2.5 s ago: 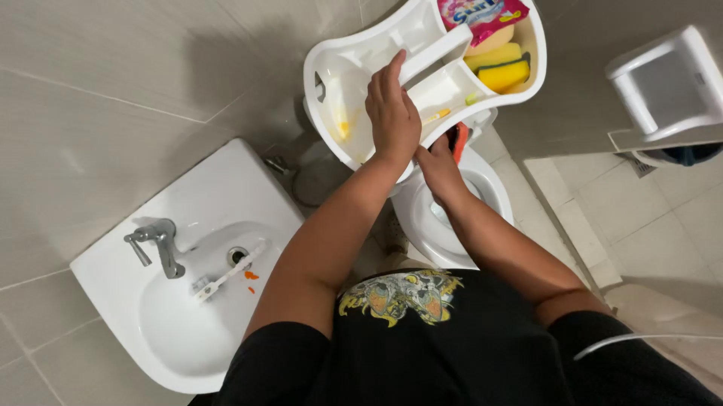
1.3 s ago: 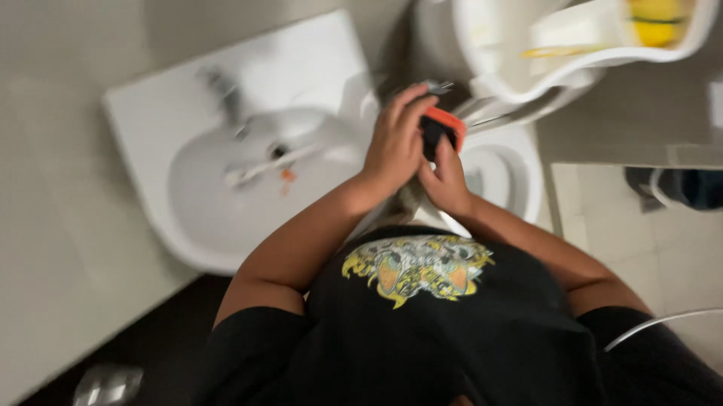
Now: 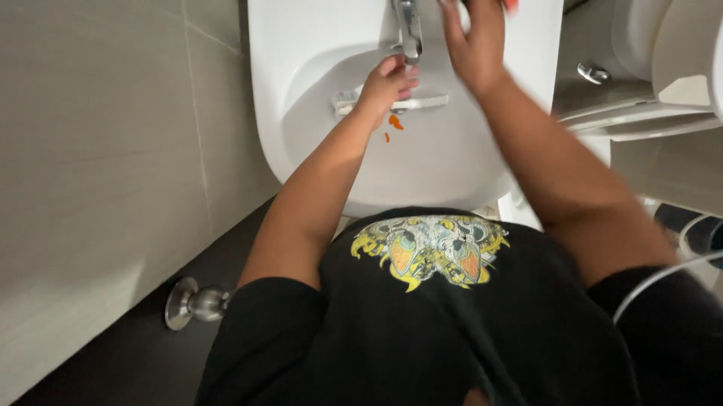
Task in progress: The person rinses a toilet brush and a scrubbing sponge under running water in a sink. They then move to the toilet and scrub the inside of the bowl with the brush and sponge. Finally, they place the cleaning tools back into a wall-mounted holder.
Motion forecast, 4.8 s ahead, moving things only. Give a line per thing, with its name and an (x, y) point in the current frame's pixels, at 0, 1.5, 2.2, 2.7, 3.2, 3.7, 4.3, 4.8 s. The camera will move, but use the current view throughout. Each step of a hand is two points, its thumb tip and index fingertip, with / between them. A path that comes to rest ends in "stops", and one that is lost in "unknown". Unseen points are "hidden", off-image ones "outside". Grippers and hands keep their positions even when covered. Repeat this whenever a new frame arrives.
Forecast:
orange scrubbing sponge with black handle: hidden (432, 87) (410, 148) (413, 157) (408, 125) (373, 152) (395, 112) (393, 91)
white toilet brush: (386, 106) (386, 106) (338, 142) (349, 116) (346, 112) (335, 109) (348, 103) (351, 97)
left hand: (408, 66)/(411, 59) (395, 134)/(406, 129) (364, 158)/(371, 154) (364, 148)/(366, 149) (357, 145)/(357, 142) (339, 133)/(341, 124) (341, 124)/(337, 117) (358, 130)/(352, 126)

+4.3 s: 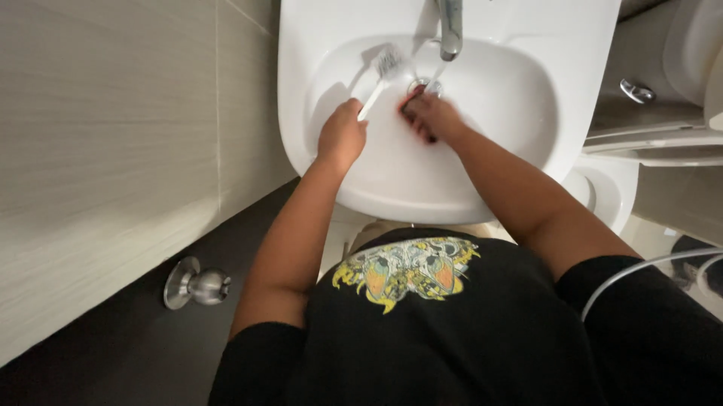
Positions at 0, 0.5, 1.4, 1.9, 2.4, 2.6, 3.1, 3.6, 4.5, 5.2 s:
orange scrubbing sponge with black handle: (418, 113) (417, 91) (432, 82) (411, 115) (418, 104) (421, 169) (396, 143) (413, 152) (426, 143) (435, 118)
white toilet brush: (371, 99) (374, 94) (376, 98) (380, 101) (371, 99) (380, 99) (382, 100) (385, 103) (415, 97) (401, 100)
round metal drain stopper: (434, 88) (434, 88) (434, 88) (434, 88) (434, 88) (434, 88) (434, 88) (434, 88) (430, 105) hidden
left hand: (361, 120)/(358, 113) (378, 128)/(372, 124) (387, 119)/(390, 112) (392, 121)/(393, 110) (381, 114)/(384, 106) (388, 114)/(390, 105) (389, 111)/(390, 104) (392, 116)/(394, 107) (413, 110)/(413, 107) (406, 123)/(408, 117)
right hand: (397, 122)/(402, 128) (406, 95)/(406, 95) (456, 75)/(448, 86) (390, 108)/(400, 106) (400, 101)/(415, 96) (421, 158)/(410, 149) (377, 128)/(388, 121) (399, 132)/(406, 114) (402, 119)/(416, 107) (443, 107)/(445, 95)

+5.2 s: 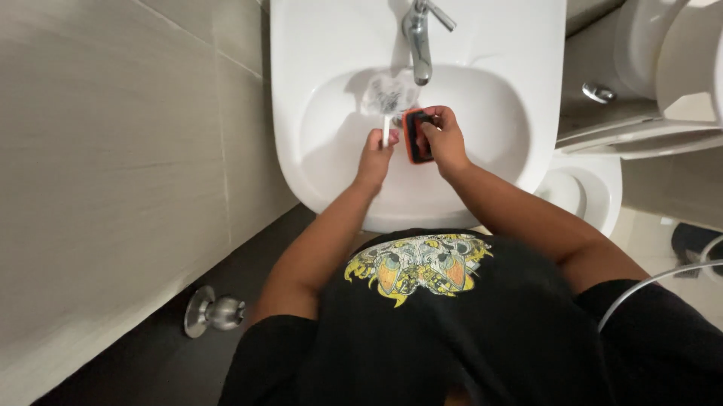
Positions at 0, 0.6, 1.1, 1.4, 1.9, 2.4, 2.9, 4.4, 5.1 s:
orange scrubbing sponge with black handle: (419, 136) (440, 76) (435, 90) (436, 123) (456, 125) (552, 125) (632, 197) (594, 228) (550, 206)
white toilet brush: (386, 124) (395, 90) (395, 99) (397, 125) (418, 135) (556, 150) (621, 194) (607, 234) (554, 218)
pale plastic stool: hidden hidden hidden hidden hidden hidden hidden (524, 304) (491, 298)
left hand: (393, 144)/(394, 139) (416, 94)/(409, 84) (418, 105)/(413, 89) (417, 126)/(414, 125) (423, 146)/(426, 141) (549, 161)/(556, 157) (595, 206)/(607, 193) (553, 243)/(562, 233) (470, 287)/(469, 281)
right hand: (425, 126)/(425, 115) (430, 78)/(467, 24) (421, 94)/(429, 54) (410, 131)/(417, 109) (433, 143)/(435, 124) (547, 158)/(558, 138) (620, 195)/(622, 187) (606, 226)/(600, 223) (559, 211)/(555, 208)

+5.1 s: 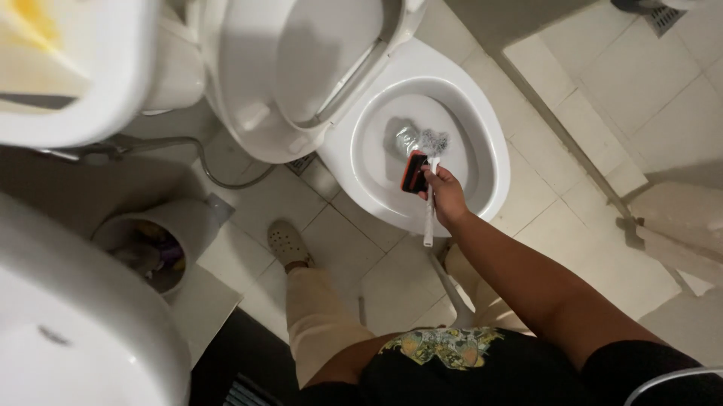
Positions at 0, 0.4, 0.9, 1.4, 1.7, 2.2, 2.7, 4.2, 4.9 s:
orange scrubbing sponge with black handle: (416, 173) (424, 153) (432, 152) (403, 200) (400, 220) (384, 185) (379, 171) (390, 144) (379, 142)
white toilet brush: (432, 180) (444, 163) (453, 161) (421, 204) (434, 196) (440, 200) (412, 205) (405, 180) (429, 171)
pale plastic stool: (459, 307) (454, 278) (449, 284) (443, 291) stops
left hand: (435, 303)/(433, 292) (438, 273)/(437, 259) (418, 222)/(419, 209) (407, 216)/(400, 181) (389, 215)/(383, 215) (374, 187)/(367, 187) (369, 167)/(367, 164) (374, 152)/(378, 153) (375, 160)/(370, 152)
right hand: (428, 170)/(424, 168) (437, 148)/(432, 144) (447, 150)/(444, 144) (414, 187)/(407, 182) (433, 206)/(441, 181) (453, 212)/(449, 199) (430, 214)/(424, 203) (410, 185)/(413, 198) (445, 197)/(436, 174)

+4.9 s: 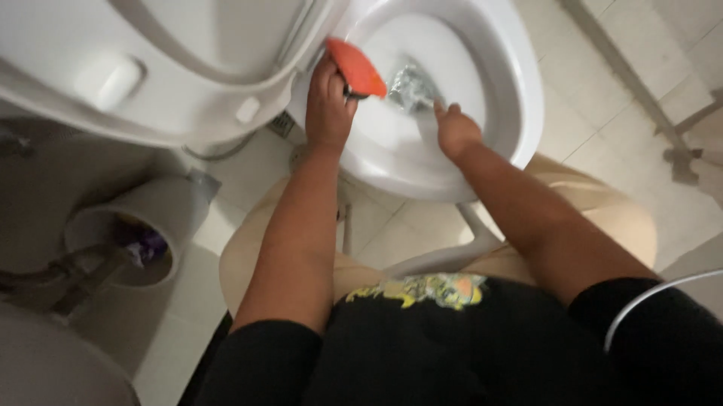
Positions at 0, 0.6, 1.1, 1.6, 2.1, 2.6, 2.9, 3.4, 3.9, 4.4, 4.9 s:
orange scrubbing sponge with black handle: (356, 70) (364, 80) (360, 77) (364, 88) stops
white toilet brush: (429, 104) (406, 110) (403, 116) (417, 74) (433, 53) (454, 94) (428, 96) (426, 67) (426, 73) (432, 83) (448, 53)
left hand: (355, 96)/(345, 86) (373, 95)/(351, 88) (368, 96)/(347, 63) (360, 105)/(356, 101) (357, 106)/(358, 101) (357, 100)/(358, 99) (358, 104)/(356, 95) (360, 103)/(356, 95) (363, 105)/(356, 101) (361, 97)/(363, 86) (357, 103)/(355, 100)
right hand: (451, 135)/(439, 107) (417, 123)/(413, 116) (408, 131)/(407, 118) (430, 105)/(434, 108) (460, 79)/(458, 63) (475, 128)/(470, 120) (439, 114)/(441, 103) (452, 95)/(452, 86) (441, 88)/(449, 86) (451, 102)/(452, 93) (465, 89)/(469, 80)

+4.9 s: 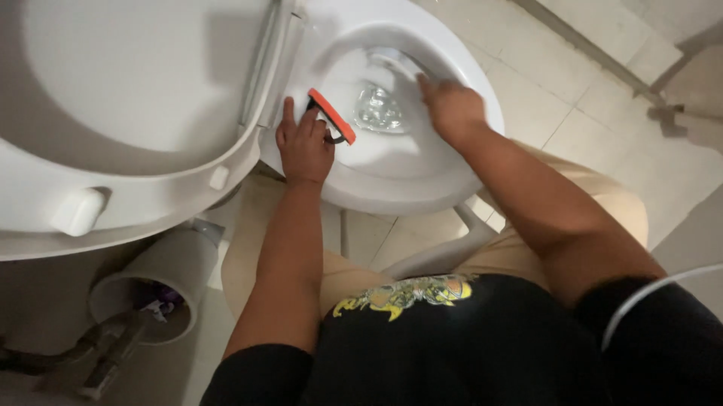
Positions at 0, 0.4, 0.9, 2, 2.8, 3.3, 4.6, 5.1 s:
orange scrubbing sponge with black handle: (331, 117) (334, 124) (333, 123) (335, 119) (335, 124) (340, 133) stops
white toilet brush: (404, 71) (392, 89) (400, 91) (362, 129) (363, 120) (355, 122) (397, 130) (361, 111)
right hand: (426, 101)/(430, 91) (415, 107)/(407, 90) (415, 107)/(412, 94) (366, 121)/(357, 131) (365, 120)/(364, 131) (360, 118)/(360, 130) (407, 151)/(414, 124) (372, 126)/(372, 126)

